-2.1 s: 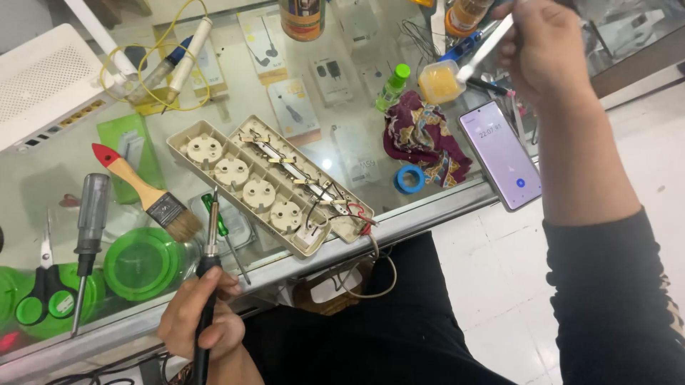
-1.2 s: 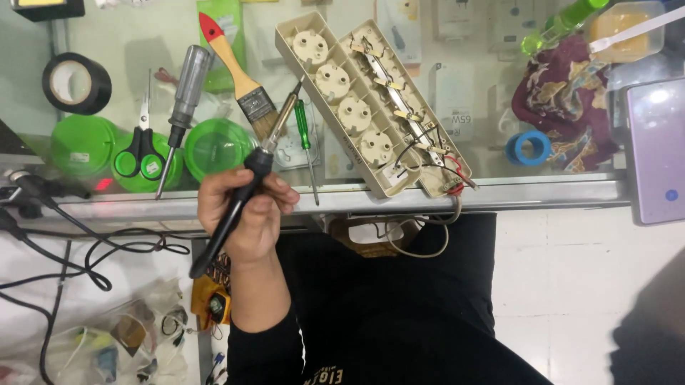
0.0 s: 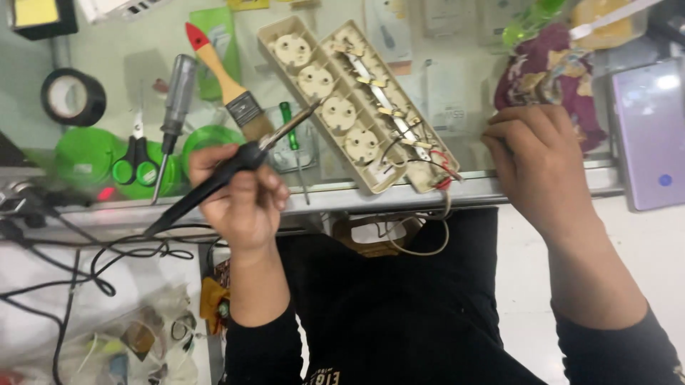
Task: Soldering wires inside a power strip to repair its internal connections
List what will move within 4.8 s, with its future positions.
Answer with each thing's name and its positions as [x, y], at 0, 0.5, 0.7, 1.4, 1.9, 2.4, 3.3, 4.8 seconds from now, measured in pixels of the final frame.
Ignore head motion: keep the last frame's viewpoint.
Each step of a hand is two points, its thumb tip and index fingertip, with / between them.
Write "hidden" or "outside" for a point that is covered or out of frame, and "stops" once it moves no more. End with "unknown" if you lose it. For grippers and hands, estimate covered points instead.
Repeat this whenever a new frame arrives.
black soldering iron: [228, 171] [252, 150] [257, 154] [266, 157] [265, 157] [263, 157] [263, 159] [264, 165]
blue solder wire spool: [499, 140] [478, 142] [473, 139] [451, 129] [450, 128] stops
left hand: [243, 175]/[230, 158] [277, 143]/[285, 147] [285, 144]/[291, 148] [296, 147]/[301, 152] [295, 147]/[300, 152] [295, 146]/[300, 151] [294, 149]/[299, 153] [298, 153]/[301, 157]
right hand: [486, 132]/[492, 134] [439, 152]/[439, 138] [431, 144]/[428, 141] [422, 155]/[414, 145] [420, 154]/[412, 140] [420, 157]/[412, 141] [419, 152]/[410, 141] [420, 148]/[409, 139]

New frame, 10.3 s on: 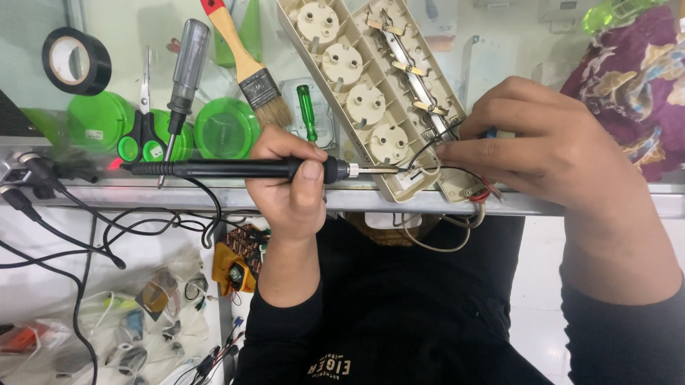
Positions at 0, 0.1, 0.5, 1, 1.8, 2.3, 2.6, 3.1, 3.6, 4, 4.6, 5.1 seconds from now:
black soldering iron: [272, 169] [272, 169] [273, 169] [273, 170] [273, 168] [274, 169] [273, 169] [275, 168] [275, 168] [270, 184] [294, 241] [294, 245]
left hand: [312, 161]/[315, 158] [311, 161]/[316, 159] [312, 160]/[317, 157] [311, 161]/[316, 159] [313, 160]/[317, 157] [315, 162]/[318, 160] [312, 160]/[318, 157] [315, 161]/[317, 159] [315, 161]/[320, 159] [311, 176]/[315, 148] [344, 220]/[339, 196] [340, 222]/[331, 203]

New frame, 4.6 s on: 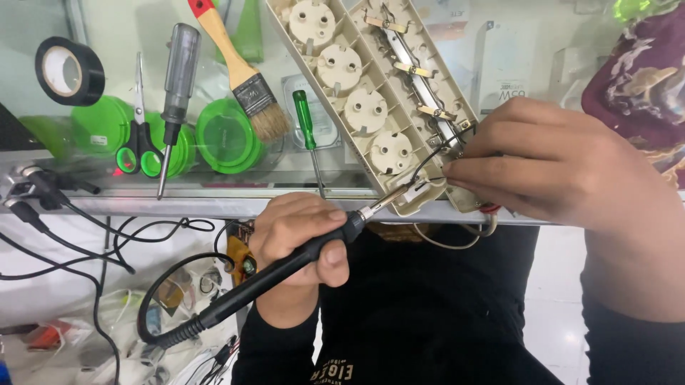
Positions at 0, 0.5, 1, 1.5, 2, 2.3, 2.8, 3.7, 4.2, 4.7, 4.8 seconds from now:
black soldering iron: [287, 266] [287, 270] [273, 229] [274, 228] [279, 234] [275, 233] [275, 236] [275, 231] [272, 233] stops
left hand: [339, 244]/[336, 214] [335, 245]/[327, 222] [307, 218]/[308, 199] [311, 224]/[307, 204] [317, 227]/[313, 205] [314, 227]/[310, 204] [311, 228]/[309, 208] [313, 226]/[314, 201] stops
right hand: [461, 188]/[449, 169] [461, 182]/[449, 164] [463, 195]/[441, 169] [459, 186]/[441, 169] [460, 185]/[440, 167] [462, 185]/[441, 168] [459, 188]/[439, 169] [454, 193]/[431, 171] [452, 194]/[430, 168] [451, 194]/[424, 172] [449, 189]/[425, 172]

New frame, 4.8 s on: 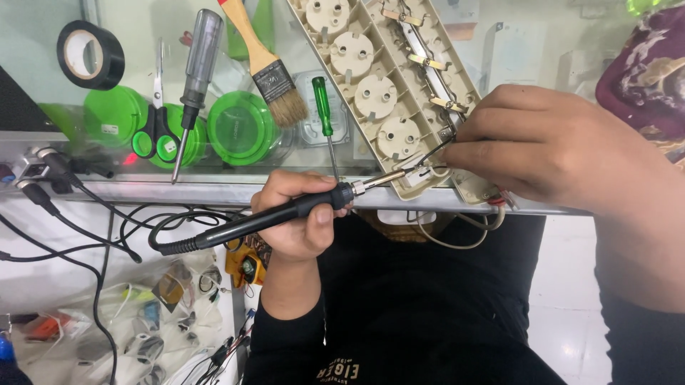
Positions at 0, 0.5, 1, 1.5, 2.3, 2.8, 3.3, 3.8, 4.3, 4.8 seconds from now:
right hand: [466, 170]/[441, 154] [453, 176]/[441, 155] stops

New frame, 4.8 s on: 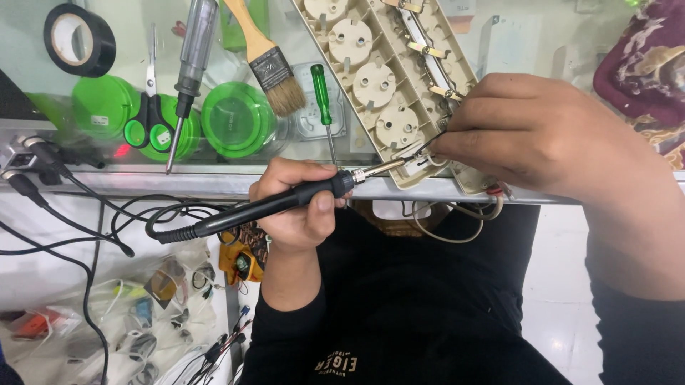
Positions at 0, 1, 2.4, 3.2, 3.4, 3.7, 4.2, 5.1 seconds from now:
right hand: [454, 162]/[434, 143] [445, 159]/[431, 143] [447, 148]/[434, 135] [452, 142]/[439, 131] stops

